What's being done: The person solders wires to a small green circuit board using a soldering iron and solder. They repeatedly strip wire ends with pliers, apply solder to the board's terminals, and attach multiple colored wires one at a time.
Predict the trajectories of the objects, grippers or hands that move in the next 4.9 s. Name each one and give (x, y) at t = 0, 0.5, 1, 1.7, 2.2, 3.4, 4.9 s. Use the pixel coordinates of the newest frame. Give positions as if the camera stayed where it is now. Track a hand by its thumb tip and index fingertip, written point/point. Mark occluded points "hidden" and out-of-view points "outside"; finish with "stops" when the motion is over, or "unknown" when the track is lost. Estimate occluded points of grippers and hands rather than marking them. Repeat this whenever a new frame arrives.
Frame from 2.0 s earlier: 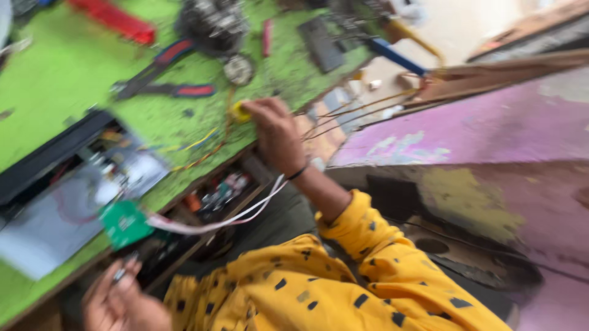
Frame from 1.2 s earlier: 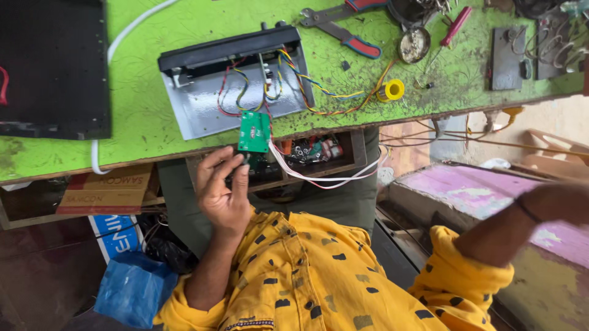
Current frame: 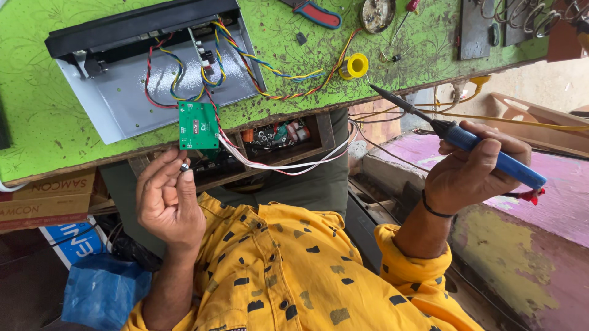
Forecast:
blue-handled soldering iron: (451, 133) (453, 132) (468, 130) (308, 149) (310, 148) (312, 140) (306, 140)
small silver and black component: (185, 166) (186, 167) (200, 160) (200, 145) stops
left hand: (187, 170)/(178, 161) (188, 170)/(179, 162) (198, 166)/(190, 156) (202, 154)/(190, 147) (200, 154)/(189, 149) stops
right hand: (499, 145)/(489, 139) (503, 144)/(491, 138) (514, 146)/(502, 139) (343, 159)/(351, 138) (344, 154)/(351, 136) (349, 143)/(352, 128) (345, 143)/(346, 128)

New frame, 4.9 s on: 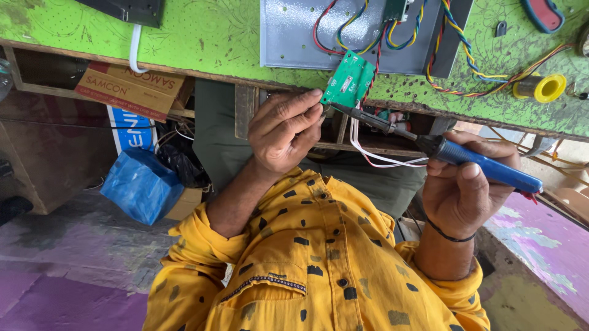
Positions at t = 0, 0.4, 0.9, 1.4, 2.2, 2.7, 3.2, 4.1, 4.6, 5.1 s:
blue-handled soldering iron: (438, 148) (439, 148) (444, 150) (449, 151) (548, 182) (442, 102) (478, 69) (523, 96) (576, 84) outside
small green circuit board: (348, 82) (349, 82) (348, 82) (348, 82) (349, 82) (350, 77) (369, 68) (389, 69) (424, 97) (440, 97)
left hand: (321, 111)/(317, 109) (320, 111)/(317, 109) (321, 112)/(317, 110) (321, 113)/(317, 110) (323, 115)/(317, 105) (314, 109)/(311, 99) (344, 123)/(345, 109) (383, 121)/(376, 105) (387, 117)/(428, 61) (348, 100)/(372, 88)
right hand: (475, 167)/(478, 151) (476, 167)/(482, 151) (482, 171)/(487, 156) (490, 173)/(492, 157) (575, 237)/(575, 201) (343, 118)/(362, 110) (368, 98)/(383, 89) (393, 99)/(420, 83) (433, 98)/(450, 84) (472, 104)/(483, 94)

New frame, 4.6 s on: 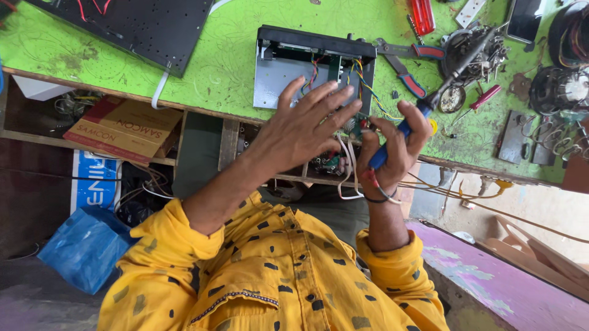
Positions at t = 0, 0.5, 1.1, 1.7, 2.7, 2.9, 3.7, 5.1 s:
blue-handled soldering iron: (429, 103) (446, 118) (367, 130) (404, 105) outside (565, 187) (571, 159) hidden
small green circuit board: (359, 126) (369, 130) (304, 140) (330, 126) (347, 130) (347, 130) (347, 130) hidden
red and grey wire stripper pliers: (408, 63) (408, 63) (408, 63) (408, 63) (408, 63) (408, 63) (408, 63) (387, 153)
thin red and black wire: (313, 75) (313, 75) (319, 97) (339, 103) (321, 83) (321, 84) (351, 102) (355, 116)
left hand: (337, 148)/(357, 101) (308, 140)/(325, 130) (309, 109)/(320, 108) (348, 103)/(351, 93) (345, 123)/(354, 111) (348, 129)/(351, 118) (347, 107)/(346, 101) (353, 115)/(353, 109)
right hand: (365, 128)/(374, 120) (390, 136)/(396, 130) (308, 151)/(316, 142) (343, 124)/(350, 118) outside outside/(582, 199) (483, 130)/(487, 129) (367, 160)/(380, 147)

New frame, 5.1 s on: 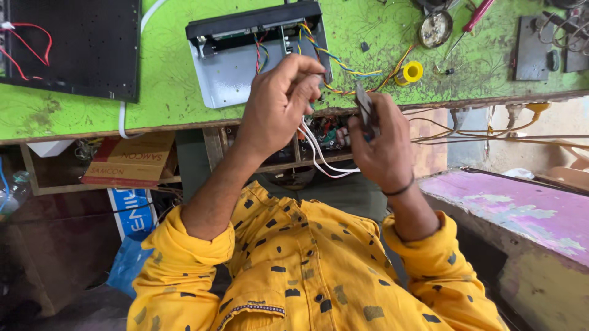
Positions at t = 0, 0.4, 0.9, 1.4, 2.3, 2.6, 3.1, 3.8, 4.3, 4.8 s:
red and grey wire stripper pliers: (366, 112) (342, 108) (337, 110) (332, 111) (360, 114) (343, 108) (339, 108) (333, 109) (347, 62) outside
thin red and black wire: (320, 81) (319, 87) (318, 87) (316, 88) (317, 77) (321, 84) (320, 84) (311, 81) (308, 64) (305, 74)
left hand: (317, 80)/(317, 74) (319, 90)/(319, 81) (318, 93)/(317, 90) (318, 93)/(311, 91) (317, 85)/(321, 69) (318, 88)/(321, 86) (319, 90)/(321, 88) (314, 86)/(310, 86) (309, 74)/(312, 66) (305, 80)/(302, 76)
right hand: (356, 124)/(365, 106) (336, 125)/(342, 92) (335, 129)/(339, 97) (333, 131)/(343, 125) (352, 131)/(360, 107) (332, 124)/(340, 94) (330, 128)/(340, 119) (325, 131)/(325, 121) unknown

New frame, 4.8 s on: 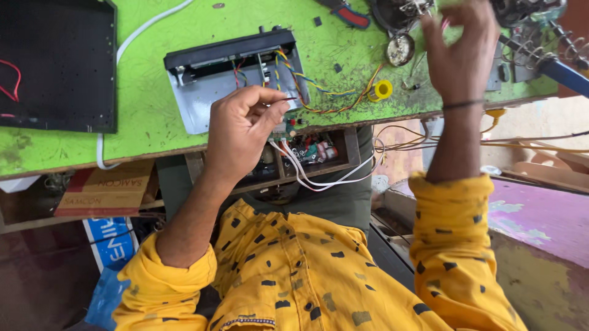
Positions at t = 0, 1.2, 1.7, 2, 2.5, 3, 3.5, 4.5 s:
round flux tin: (399, 50) (353, 85) (312, 116) (309, 122) (305, 122) (310, 114) (304, 120) (306, 124)
thin red and black wire: (285, 99) (305, 90) (300, 100) (300, 102) (297, 101) (298, 110) (296, 113) (300, 118)
left hand: (286, 105)/(283, 101) (304, 95)/(302, 92) (297, 106)/(291, 106) (297, 108)/(289, 107) (296, 108)/(287, 108) (293, 109)/(290, 113) (290, 110)/(285, 119) (294, 113)/(285, 121)
right hand: (417, 17)/(440, 7) (349, 106)/(365, 63) (305, 143)/(321, 91) (302, 150)/(318, 97) (296, 149)/(314, 96) (305, 137)/(320, 86) (298, 145)/(313, 95) (300, 147)/(314, 97)

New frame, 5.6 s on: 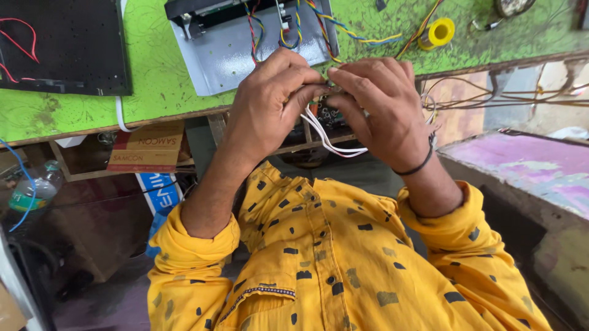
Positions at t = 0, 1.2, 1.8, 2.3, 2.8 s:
small green circuit board: (321, 95) (283, 110) (299, 85) (303, 76) (304, 76)
thin red and black wire: (320, 85) (259, 73) (272, 86) (241, 47) (241, 41)
left hand: (322, 93)/(317, 80) (246, 76)/(254, 78) (283, 84)/(282, 80) (301, 83)/(294, 83) (293, 68)/(287, 65)
right hand: (342, 106)/(346, 82) (289, 128)/(299, 129) (309, 98)/(323, 91) (315, 96)/(333, 67) (332, 93)/(339, 73)

